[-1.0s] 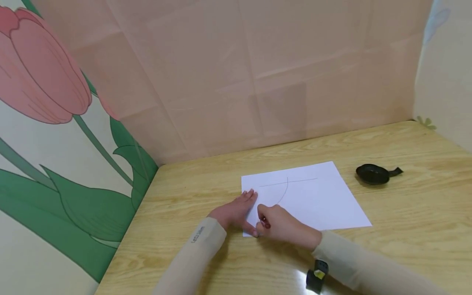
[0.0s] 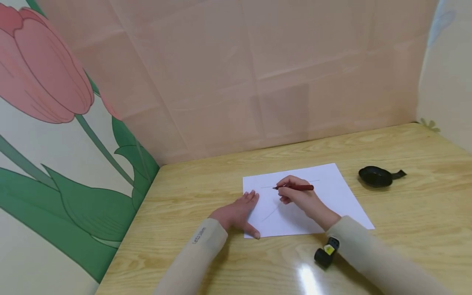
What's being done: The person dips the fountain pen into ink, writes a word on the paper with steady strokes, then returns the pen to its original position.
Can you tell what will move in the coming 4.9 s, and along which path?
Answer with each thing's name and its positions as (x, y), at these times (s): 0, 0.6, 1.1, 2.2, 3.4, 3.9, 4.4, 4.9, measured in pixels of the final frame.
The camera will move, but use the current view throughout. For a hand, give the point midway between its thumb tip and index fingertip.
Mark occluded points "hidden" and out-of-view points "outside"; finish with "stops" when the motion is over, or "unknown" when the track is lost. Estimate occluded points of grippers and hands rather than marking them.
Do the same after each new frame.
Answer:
dark red fountain pen: (294, 188) (307, 176) (308, 178) (307, 180) (311, 184) (316, 187) (320, 189) (325, 191)
right hand: (286, 189) (301, 176) (304, 180) (303, 182) (308, 186) (311, 188) (315, 189) (319, 192)

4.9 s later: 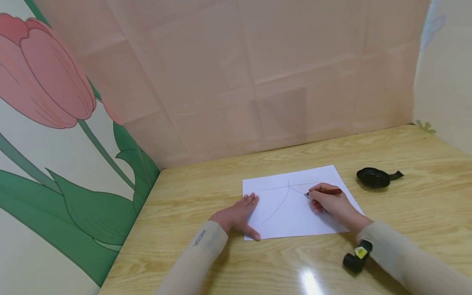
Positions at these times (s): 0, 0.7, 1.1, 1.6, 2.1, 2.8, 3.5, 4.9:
dark red fountain pen: (324, 193) (329, 195) (333, 197) (336, 199) (340, 201) (346, 206) (352, 209) (361, 212)
right hand: (318, 193) (322, 196) (325, 198) (328, 200) (331, 202) (338, 208) (343, 211) (349, 213)

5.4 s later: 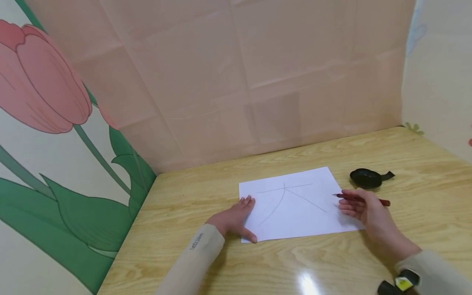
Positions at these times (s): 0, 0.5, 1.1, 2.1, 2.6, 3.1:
dark red fountain pen: (361, 199) (378, 180) (398, 178) (399, 182) (393, 182) (391, 183)
right hand: (358, 189) (391, 179) (404, 177) (405, 185) (408, 191) (408, 194)

